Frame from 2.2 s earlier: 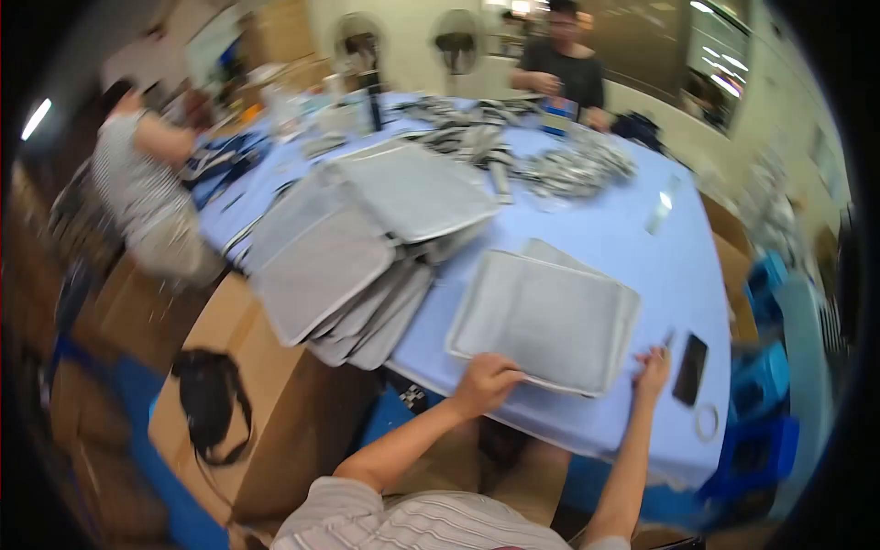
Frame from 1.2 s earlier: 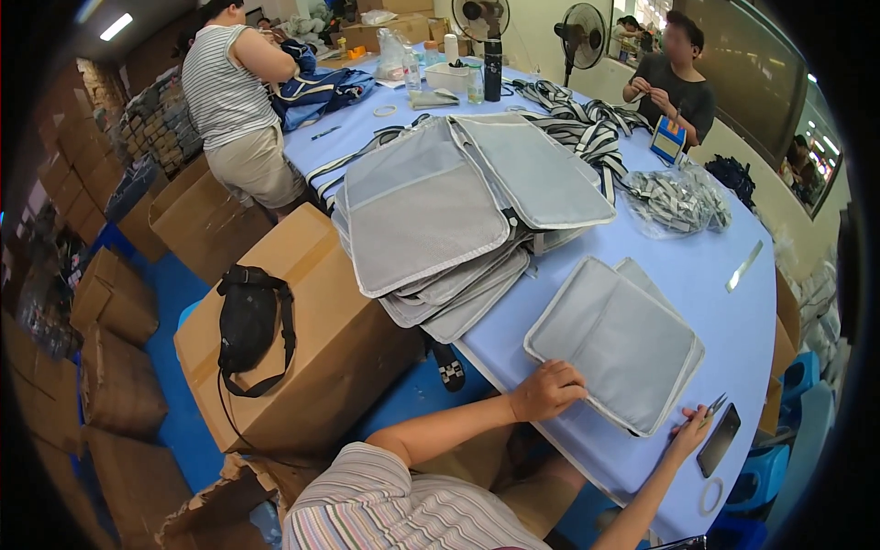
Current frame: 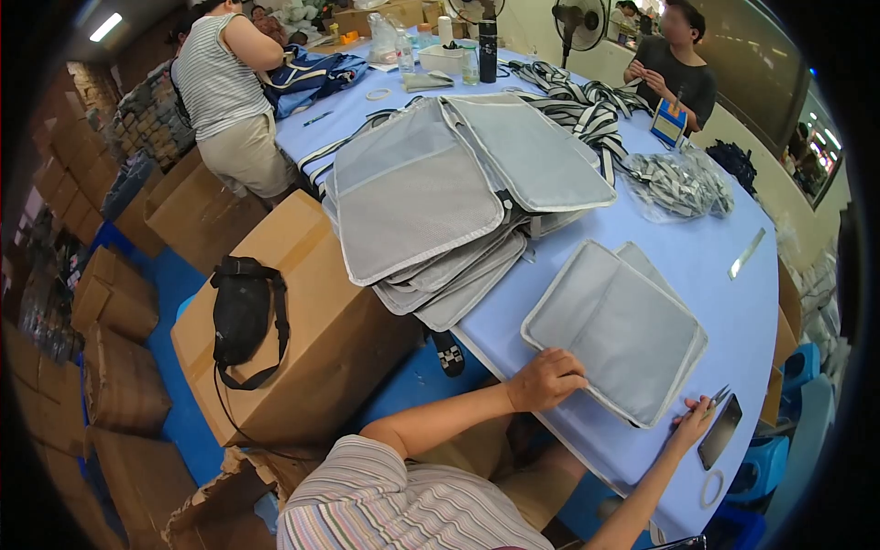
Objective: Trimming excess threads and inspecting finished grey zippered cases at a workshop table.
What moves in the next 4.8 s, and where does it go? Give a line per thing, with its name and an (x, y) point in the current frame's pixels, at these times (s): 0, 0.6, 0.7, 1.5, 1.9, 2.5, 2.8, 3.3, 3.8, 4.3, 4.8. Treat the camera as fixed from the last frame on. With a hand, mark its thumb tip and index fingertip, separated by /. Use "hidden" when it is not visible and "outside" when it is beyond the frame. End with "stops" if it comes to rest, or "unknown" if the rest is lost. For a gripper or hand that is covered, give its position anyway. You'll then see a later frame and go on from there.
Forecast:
grey zippered case: (614, 332) (614, 333) (614, 332) (614, 332) (613, 332) (610, 332) (622, 333) (616, 186) (623, 265) (668, 339) (655, 300)
thread snips: (716, 399) (716, 399) (716, 399) (717, 398) (716, 399) (715, 399) (713, 403) (701, 385) (719, 389) hidden hidden

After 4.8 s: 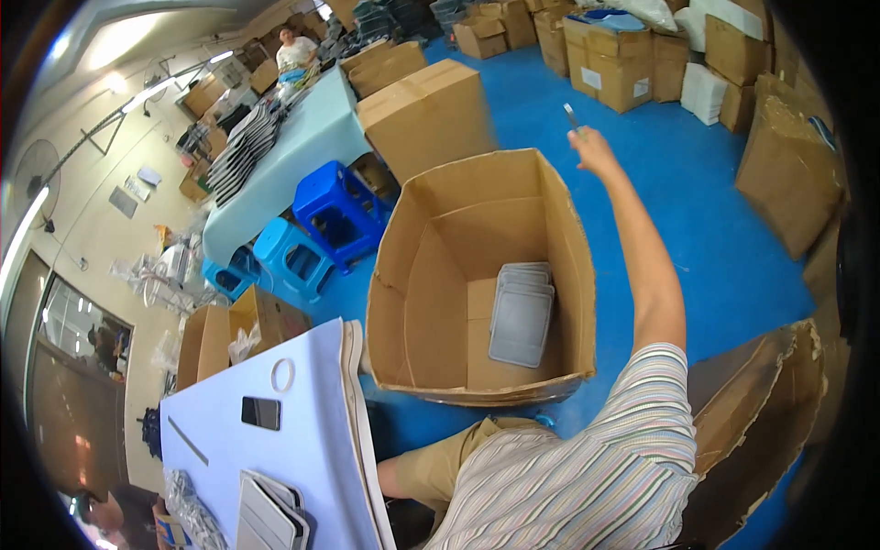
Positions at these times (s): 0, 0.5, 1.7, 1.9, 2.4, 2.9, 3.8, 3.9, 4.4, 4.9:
grey zippered case: (267, 520) (275, 527) (285, 508) (296, 516) (295, 531) stops
thread snips: (572, 118) (417, 268) (290, 449) (287, 448) (286, 449) (326, 517) (346, 524) (346, 523) (351, 525) (352, 533)
left hand: (287, 531)/(287, 531) outside outside outside outside outside outside outside (377, 545)/(379, 549) (387, 540)/(391, 545)
right hand: (567, 130)/(573, 144) (415, 282)/(409, 266) (290, 462)/(292, 458) (289, 460)/(291, 458) (284, 456)/(287, 459) (332, 516)/(333, 508) (351, 523)/(346, 512) (350, 521)/(346, 511) (354, 526)/(354, 513) (357, 534)/(353, 521)

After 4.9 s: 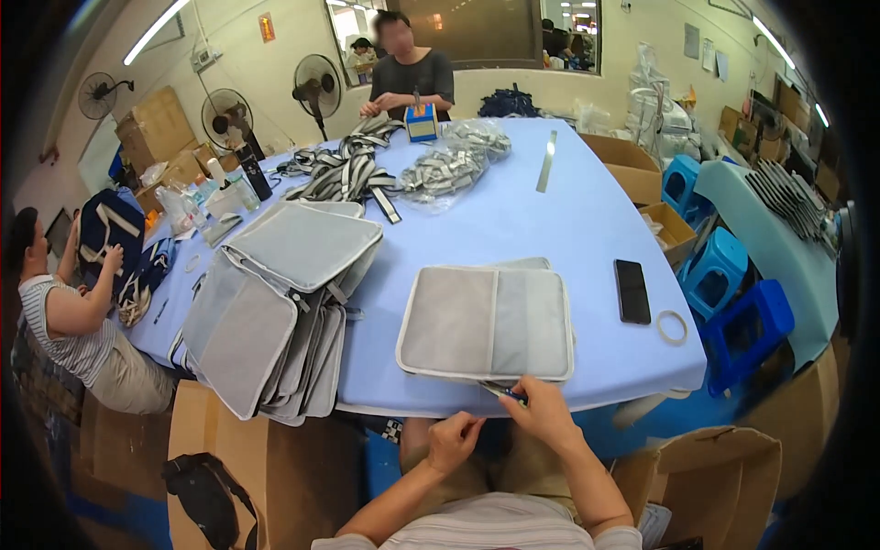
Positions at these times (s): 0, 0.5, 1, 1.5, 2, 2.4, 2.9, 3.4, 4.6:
thread snips: (502, 390) (492, 378) (733, 497) hidden (694, 444) (605, 401) hidden hidden (505, 379)
left hand: (482, 420)/(475, 423) (460, 400)/(452, 407) (487, 374)/(476, 372) (466, 372)/(454, 373) (466, 386)/(457, 394) (502, 399)/(492, 401) (515, 391)/(503, 391) (509, 389)/(497, 391) (482, 417)/(474, 422)
right hand: (503, 399)/(518, 394) (496, 385)/(509, 378) (728, 491)/(731, 500) unknown

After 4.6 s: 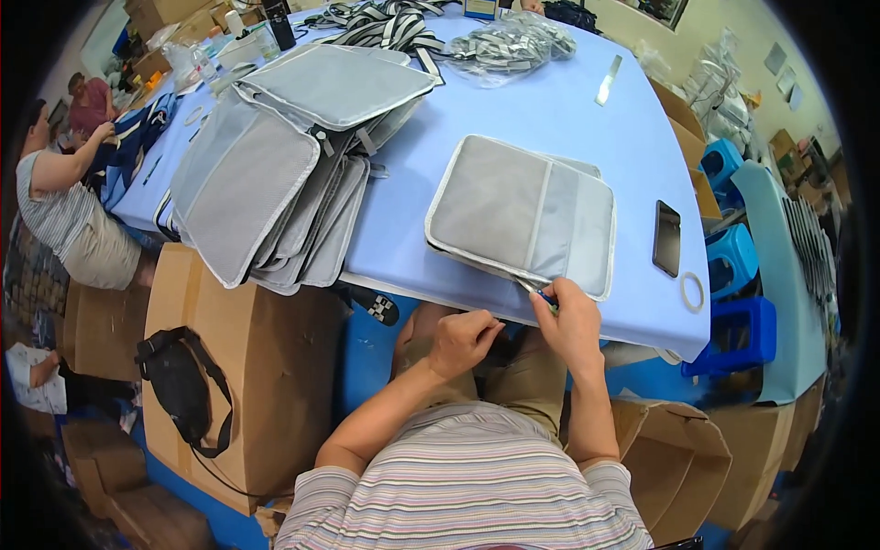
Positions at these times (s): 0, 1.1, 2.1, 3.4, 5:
thread snips: (535, 290) (478, 292) (465, 280) (494, 275) (503, 265)
left hand: (498, 325)/(488, 329) (425, 259)/(422, 261) (432, 266)/(428, 267) (468, 275)/(462, 275) unknown
right hand: (536, 296)/(552, 295) (483, 304)/(496, 290) (469, 290)/(480, 284) (496, 284)/(507, 288) (499, 272)/(511, 260)

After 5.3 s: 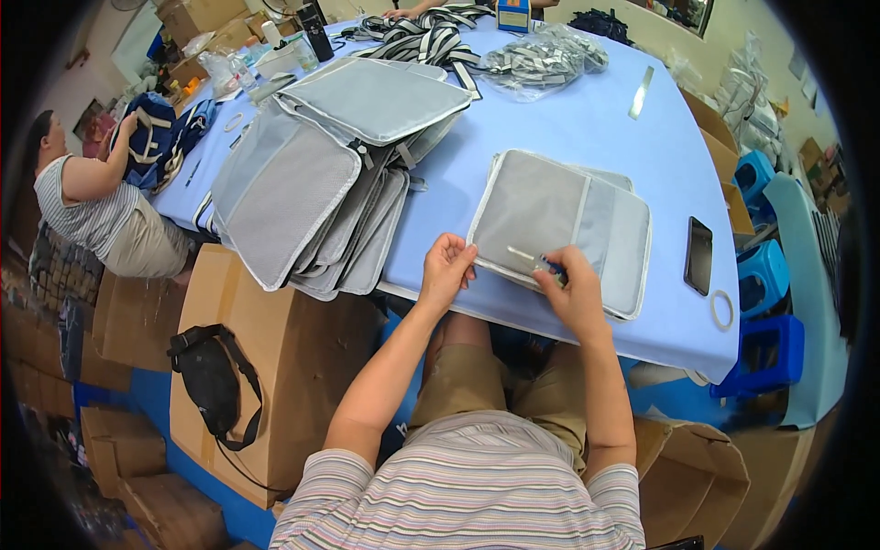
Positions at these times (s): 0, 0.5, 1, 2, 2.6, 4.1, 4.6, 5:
grey zippered case: (561, 232) (563, 230) (563, 235) (560, 236) (559, 239) (576, 219) (562, 199) (566, 223)
thread snips: (533, 261) (575, 247) (710, 265) hidden (697, 269) (670, 271) (662, 239) (643, 248)
left hand: (474, 245)/(466, 250) (483, 245)/(476, 249) (476, 240)/(477, 248) (474, 244)/(473, 252) (473, 248)/(472, 253) (515, 271)/(535, 237) (493, 257)/(510, 224) (510, 279)/(531, 246)
right hand: (536, 272)/(547, 261) (575, 253)/(562, 241) (702, 263)/(694, 255) unknown

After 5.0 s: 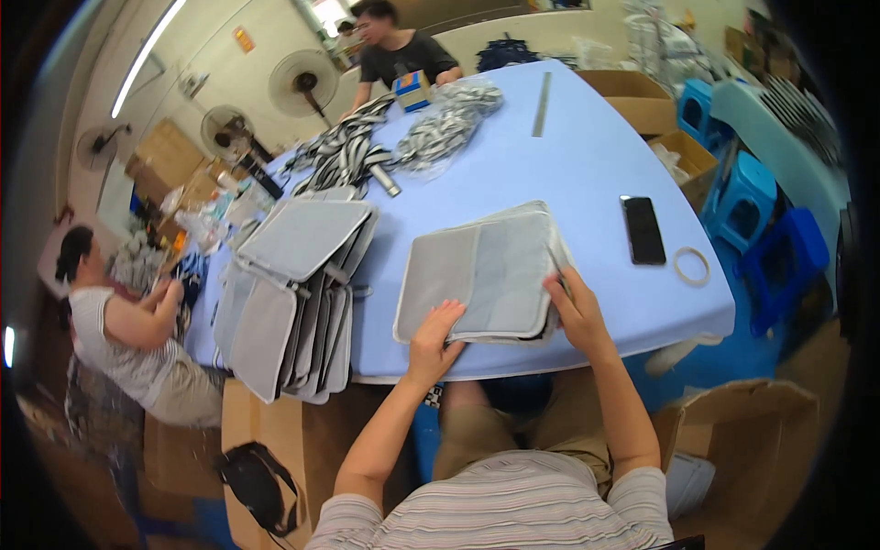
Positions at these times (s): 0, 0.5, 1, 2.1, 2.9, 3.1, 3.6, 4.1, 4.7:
grey zippered case: (477, 279) (519, 291) (610, 332) (509, 255) (275, 280) (275, 281) (233, 234) (429, 211) (370, 206)
thread snips: (557, 267) (627, 208) (592, 202) (684, 259) (554, 209) (584, 220) (610, 216) (613, 164) (610, 92)
left hand: (460, 342)/(462, 309) (499, 370)/(496, 341) (514, 247)/(520, 229) (416, 321)/(426, 306) (245, 357)/(243, 353) (243, 358)/(238, 356) (207, 298)/(194, 277) (291, 178)/(304, 149) (267, 291)/(242, 251)
right hand: (554, 279)/(550, 283) (612, 226)/(613, 211) (596, 239)/(581, 226) (663, 255)/(668, 244) (538, 222)/(535, 211) (569, 232)/(567, 221) (592, 228)/(589, 214) (613, 127)/(614, 91) (580, 100)/(566, 99)

